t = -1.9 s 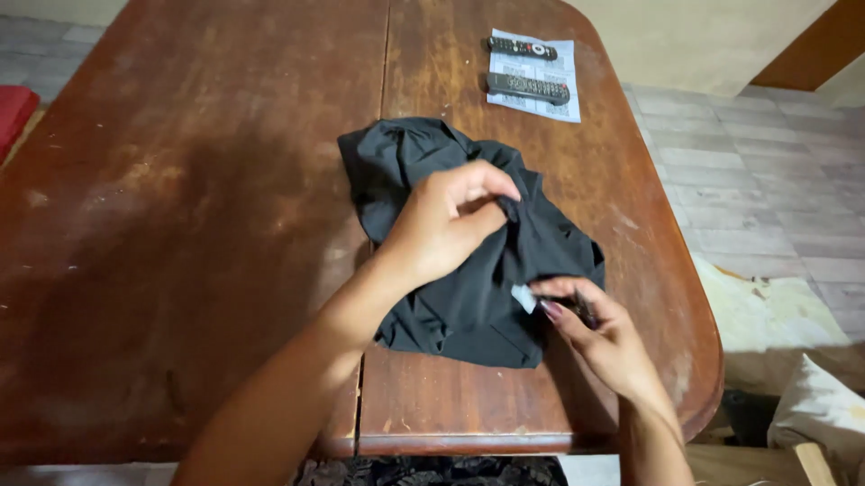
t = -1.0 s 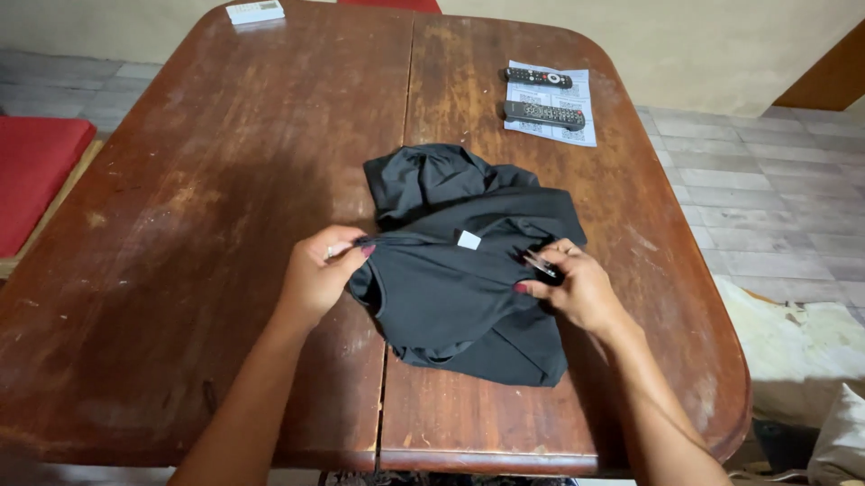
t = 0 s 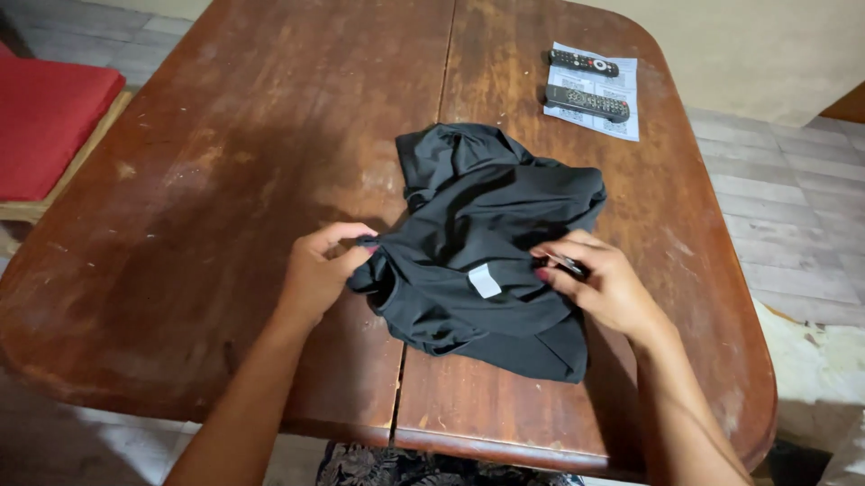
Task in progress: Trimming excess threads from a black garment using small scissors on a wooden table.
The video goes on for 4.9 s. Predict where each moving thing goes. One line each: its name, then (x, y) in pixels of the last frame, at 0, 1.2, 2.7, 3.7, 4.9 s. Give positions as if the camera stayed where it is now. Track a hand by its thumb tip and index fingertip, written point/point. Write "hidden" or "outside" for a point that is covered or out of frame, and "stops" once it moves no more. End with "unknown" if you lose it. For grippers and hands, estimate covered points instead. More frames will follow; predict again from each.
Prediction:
black garment: (484, 250) (521, 246) (482, 262) (492, 269) (488, 274)
small thread scissors: (566, 265) (798, 170) (537, 357) (521, 411) (466, 420)
left hand: (372, 246)/(374, 227) (432, 133)/(440, 120) (397, 348)/(392, 337) (408, 423)/(389, 341) (389, 385)/(393, 385)
right hand: (540, 272)/(533, 252) (734, 152)/(749, 173) (530, 357)/(521, 328) (514, 418)/(499, 386) (458, 422)/(434, 400)

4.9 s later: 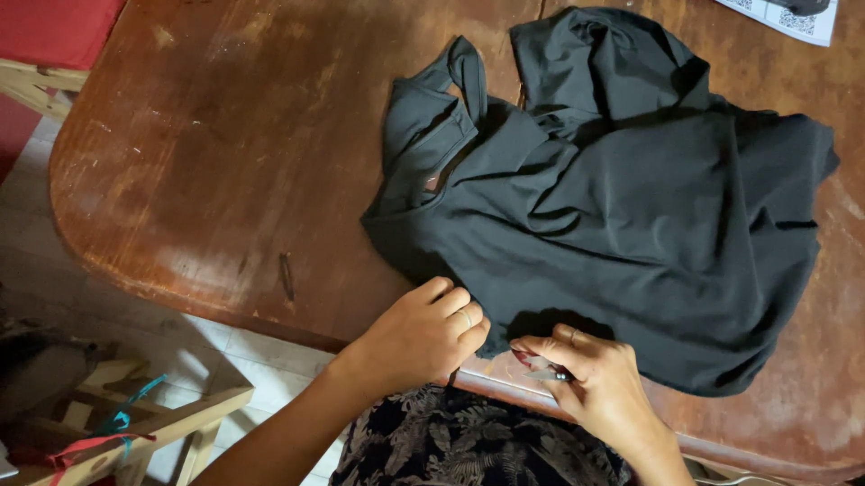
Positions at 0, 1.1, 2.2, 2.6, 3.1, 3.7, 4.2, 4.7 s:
small thread scissors: (551, 371) (558, 368) (566, 362) (592, 349) (557, 357) (743, 395) (727, 361) (616, 130)
left hand: (472, 324)/(474, 323) (456, 355)/(454, 350) (475, 362)/(464, 357) (479, 363)/(469, 363) (476, 365)/(465, 365) (479, 365)/(467, 364) (498, 328)/(456, 342) (468, 70)/(463, 70)
right hand: (540, 370)/(517, 344) (555, 375)/(524, 339) (551, 362)/(527, 332) (559, 337)/(546, 315) (519, 357)/(531, 340) (694, 388)/(697, 385) (686, 340)/(663, 340) (609, 158)/(620, 126)

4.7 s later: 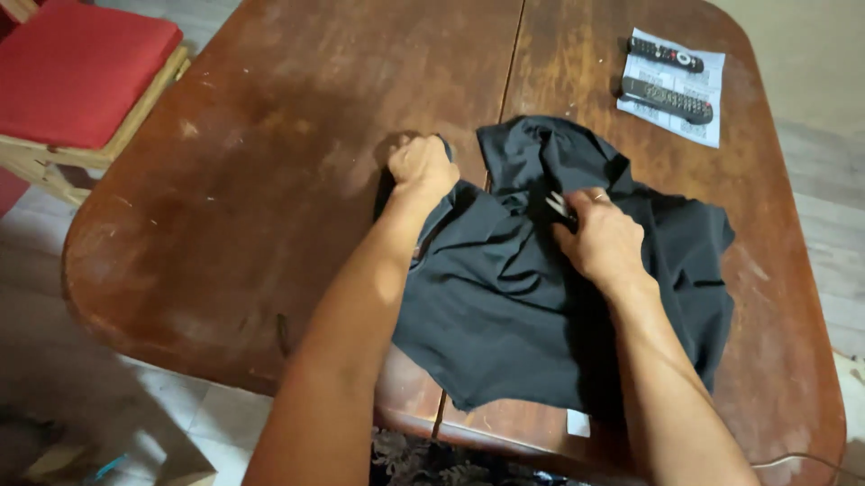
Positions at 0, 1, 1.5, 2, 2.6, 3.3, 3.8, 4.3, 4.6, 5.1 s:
black garment: (557, 263) (544, 279) (548, 282) (541, 270) (537, 275) (536, 274) (543, 274) (546, 279) (541, 244) (563, 269)
small thread scissors: (562, 209) (619, 272) (541, 245) (599, 203) (613, 185) (610, 188) (595, 203) (564, 226) (547, 269) (591, 415)
left hand: (443, 161)/(439, 160) (290, 237)/(270, 212) (451, 252)/(444, 250) (477, 180)/(483, 165) (473, 192)/(478, 140) (467, 185)/(477, 146) (450, 191)/(470, 169) (451, 399)/(457, 396) (460, 402)/(471, 394) (500, 375)/(506, 368)
right hand: (559, 231)/(565, 206) (607, 300)/(598, 281) (531, 260)/(531, 246) (562, 215)/(566, 207) (579, 190)/(582, 192) (576, 195)/(580, 196) (564, 203)/(566, 200) (532, 225)/(535, 219) (512, 267)/(512, 260) (556, 422)/(553, 418)

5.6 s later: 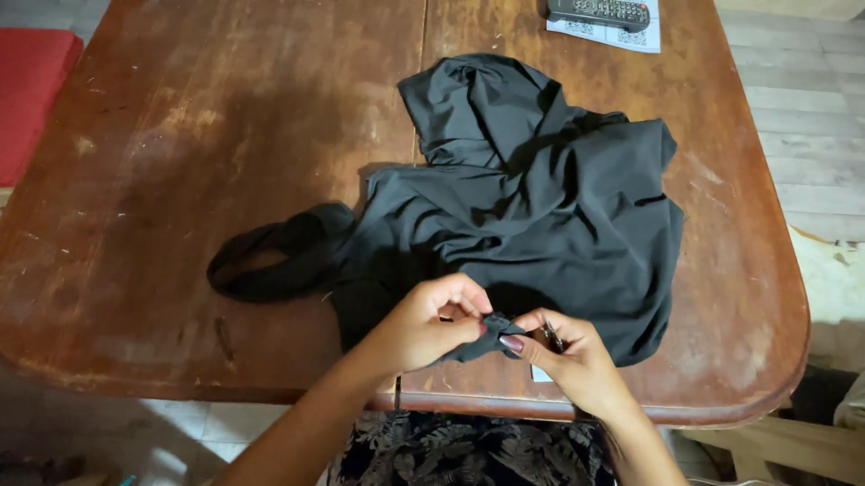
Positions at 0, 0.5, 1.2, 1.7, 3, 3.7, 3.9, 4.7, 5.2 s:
small thread scissors: (551, 336) (555, 328) (617, 315) (592, 334) (568, 346) (572, 333) (581, 328) (610, 304) (595, 353)
left hand: (482, 326)/(486, 313) (476, 332)/(485, 317) (535, 341)/(538, 340) (546, 337)/(543, 335) (532, 321)/(530, 321) (534, 284)/(537, 278) (534, 353)/(518, 324) (534, 348)/(540, 335) (538, 342)/(538, 345)
right hand: (508, 342)/(509, 341) (516, 335)/(510, 330) (572, 321)/(571, 299) (548, 359)/(550, 314) (523, 351)/(527, 341) (530, 331)/(532, 342) (539, 326)/(537, 332) (576, 297)/(559, 288) (547, 344)/(551, 327)

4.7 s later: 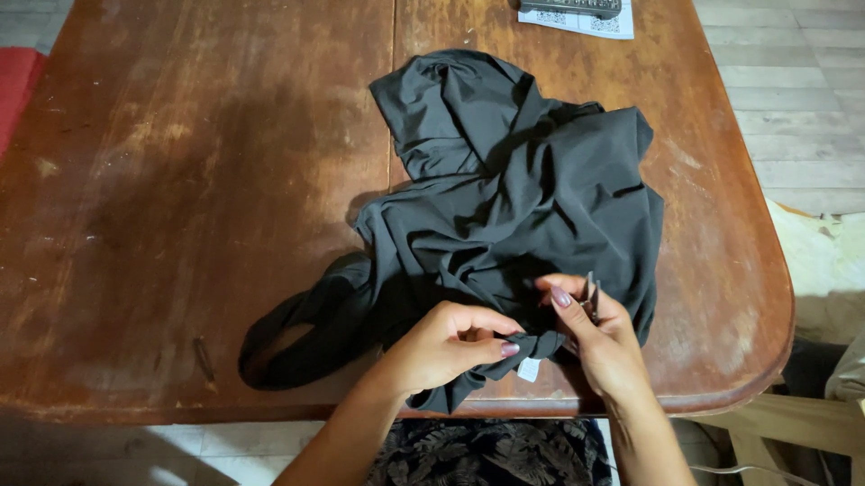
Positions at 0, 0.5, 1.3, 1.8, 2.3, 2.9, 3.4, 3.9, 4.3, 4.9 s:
small thread scissors: (591, 298) (575, 350) (597, 327) (568, 357) (569, 338) (564, 353) (592, 323) (598, 309) (620, 290) (587, 314)
right hand: (556, 293)/(540, 285) (528, 343)/(531, 326) (559, 310)/(558, 300) (536, 338)/(525, 322) (563, 323)/(553, 310) (549, 347)/(536, 317) (557, 324)/(530, 311) (545, 320)/(538, 325) (578, 282)/(565, 270) (540, 326)/(535, 330)

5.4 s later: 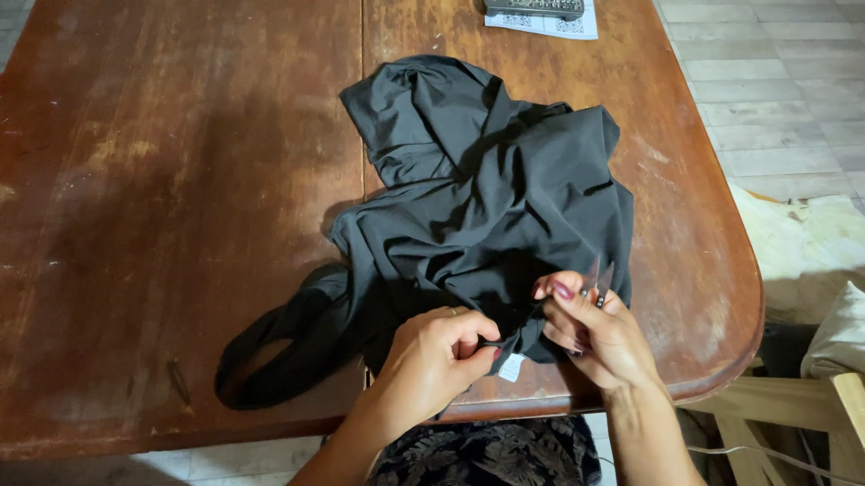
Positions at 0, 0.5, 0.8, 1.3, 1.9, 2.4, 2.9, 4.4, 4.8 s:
small thread scissors: (596, 285) (621, 286) (610, 282) (588, 316) (580, 340) (576, 345) (555, 380) (603, 324) (597, 319)
left hand: (493, 351)/(492, 346) (520, 356)/(519, 331) (542, 315)/(552, 304) (512, 299)/(524, 297) (478, 286)/(490, 295) (508, 340)/(508, 341) (492, 332)/(491, 336) (282, 237)/(267, 231) (324, 259)/(308, 189)
right hand: (555, 292)/(542, 293) (569, 288)/(562, 301) (544, 281)/(543, 281) (532, 327)/(548, 326) (526, 344)/(539, 338) (523, 346)/(535, 338) (558, 361)/(520, 383) (610, 309)/(574, 323) (568, 330)/(565, 307)

